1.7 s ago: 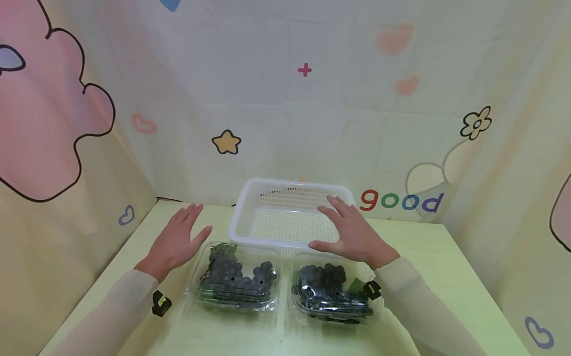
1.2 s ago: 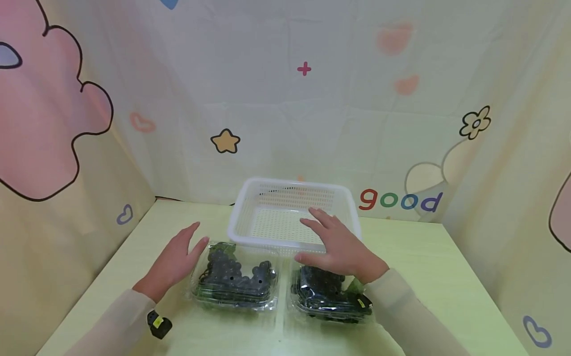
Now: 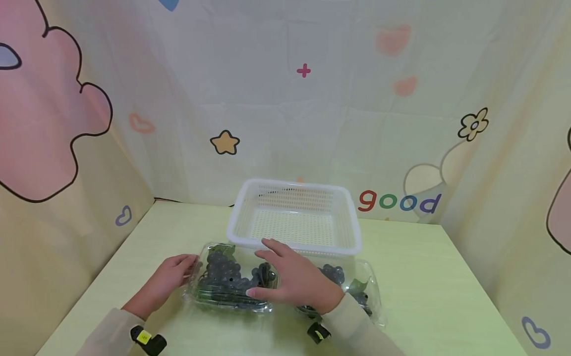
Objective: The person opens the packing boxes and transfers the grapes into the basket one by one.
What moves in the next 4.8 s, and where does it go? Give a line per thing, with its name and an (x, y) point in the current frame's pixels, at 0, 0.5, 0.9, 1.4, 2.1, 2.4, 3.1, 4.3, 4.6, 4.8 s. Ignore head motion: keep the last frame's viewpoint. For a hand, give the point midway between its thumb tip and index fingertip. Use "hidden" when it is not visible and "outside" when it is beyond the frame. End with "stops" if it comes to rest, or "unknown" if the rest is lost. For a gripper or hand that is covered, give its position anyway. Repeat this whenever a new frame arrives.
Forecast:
left hand: (206, 252) (206, 257) (206, 257) (207, 260) (208, 263) (208, 263) (207, 265) stops
right hand: (258, 265) (247, 274) (244, 278) (235, 282) (223, 285) (222, 285) (208, 277) (205, 281) (215, 280) (222, 282)

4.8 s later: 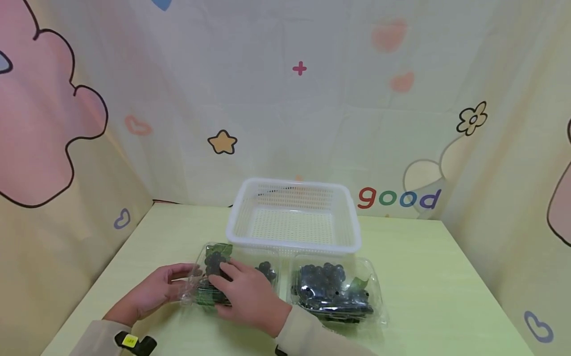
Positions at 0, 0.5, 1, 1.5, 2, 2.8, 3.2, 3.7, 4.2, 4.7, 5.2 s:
clear plastic clamshell box: (233, 278) (232, 277) (232, 278) (231, 278) (231, 277) (230, 277) (227, 279) (214, 275) (203, 265) (197, 259) (198, 260)
bunch of dark grapes with leaves: (231, 279) (231, 279) (231, 279) (231, 279) (231, 279) (231, 279) (225, 285) (211, 282) (197, 275) (189, 268) (191, 268)
left hand: (206, 270) (205, 270) (205, 271) (205, 272) (205, 270) (206, 282) (200, 284) (182, 268) (177, 247) (177, 236) (169, 256)
right hand: (222, 283) (248, 287) (253, 285) (255, 286) (254, 285) (244, 275) (237, 271) (220, 255) (214, 233) (216, 222) (213, 216)

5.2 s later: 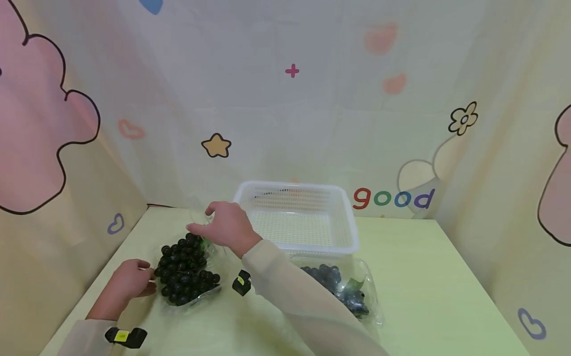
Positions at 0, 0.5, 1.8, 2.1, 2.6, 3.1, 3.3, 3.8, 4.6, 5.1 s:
clear plastic clamshell box: (193, 264) (190, 264) (182, 279) (177, 288) (174, 299) (173, 302) (174, 301) (179, 298) stops
bunch of dark grapes with leaves: (185, 272) (181, 271) (155, 277) (147, 283) (140, 290) (140, 292) (141, 291) (146, 286) stops
left hand: (164, 261) (163, 259) (149, 255) (144, 258) (139, 261) (140, 261) (141, 259) (147, 257) (148, 255) (143, 255)
right hand: (208, 219) (214, 218) (233, 250) (231, 265) (235, 285) (238, 293) (239, 294) (248, 286) (251, 287) (235, 275)

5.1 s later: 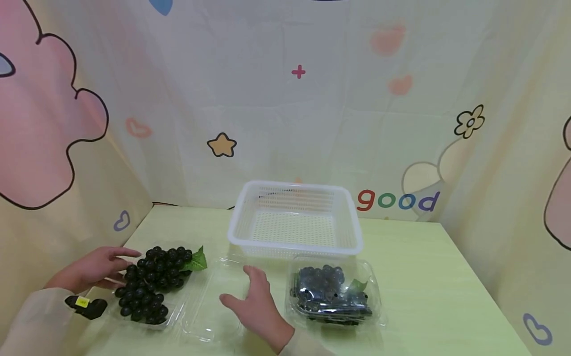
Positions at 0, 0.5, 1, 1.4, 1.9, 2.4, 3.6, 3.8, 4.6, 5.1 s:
clear plastic clamshell box: (185, 297) (185, 296) (188, 296) (192, 297) (201, 298) (212, 299) stops
bunch of dark grapes with leaves: (153, 281) (152, 282) (156, 282) (159, 284) (170, 285) (182, 286) stops
left hand: (149, 252) (148, 257) (150, 258) (153, 259) (162, 262) (172, 263) (174, 264) stops
right hand: (240, 273) (210, 267) (209, 271) (210, 277) (218, 282) (227, 281) (221, 261) (212, 261) (195, 265) (190, 259)

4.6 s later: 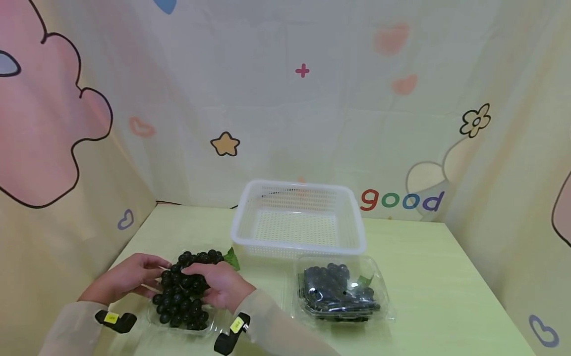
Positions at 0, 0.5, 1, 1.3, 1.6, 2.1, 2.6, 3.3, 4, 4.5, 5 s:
bunch of dark grapes with leaves: (187, 286) (187, 286) (186, 286) (185, 286) (185, 286) (184, 283) (184, 280) (187, 264) (207, 235) (225, 216) (241, 202)
right hand: (199, 264) (194, 258) (194, 259) (197, 262) (208, 262) (207, 259) (201, 248) (199, 234) (214, 209) (230, 192) (246, 178)

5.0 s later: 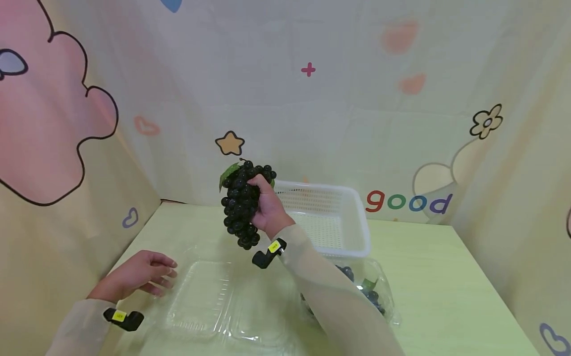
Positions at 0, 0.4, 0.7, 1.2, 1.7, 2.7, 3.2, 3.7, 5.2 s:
bunch of dark grapes with leaves: (245, 202) (258, 194) (265, 192) (272, 205) (271, 212) (271, 217) stops
left hand: (185, 263) (185, 263) (186, 263) (185, 263) (185, 263) (186, 263) (185, 263) (183, 261) (276, 270)
right hand: (250, 178) (262, 171) (270, 171) (274, 187) (272, 198) (278, 203) (279, 205) (285, 205) (302, 231)

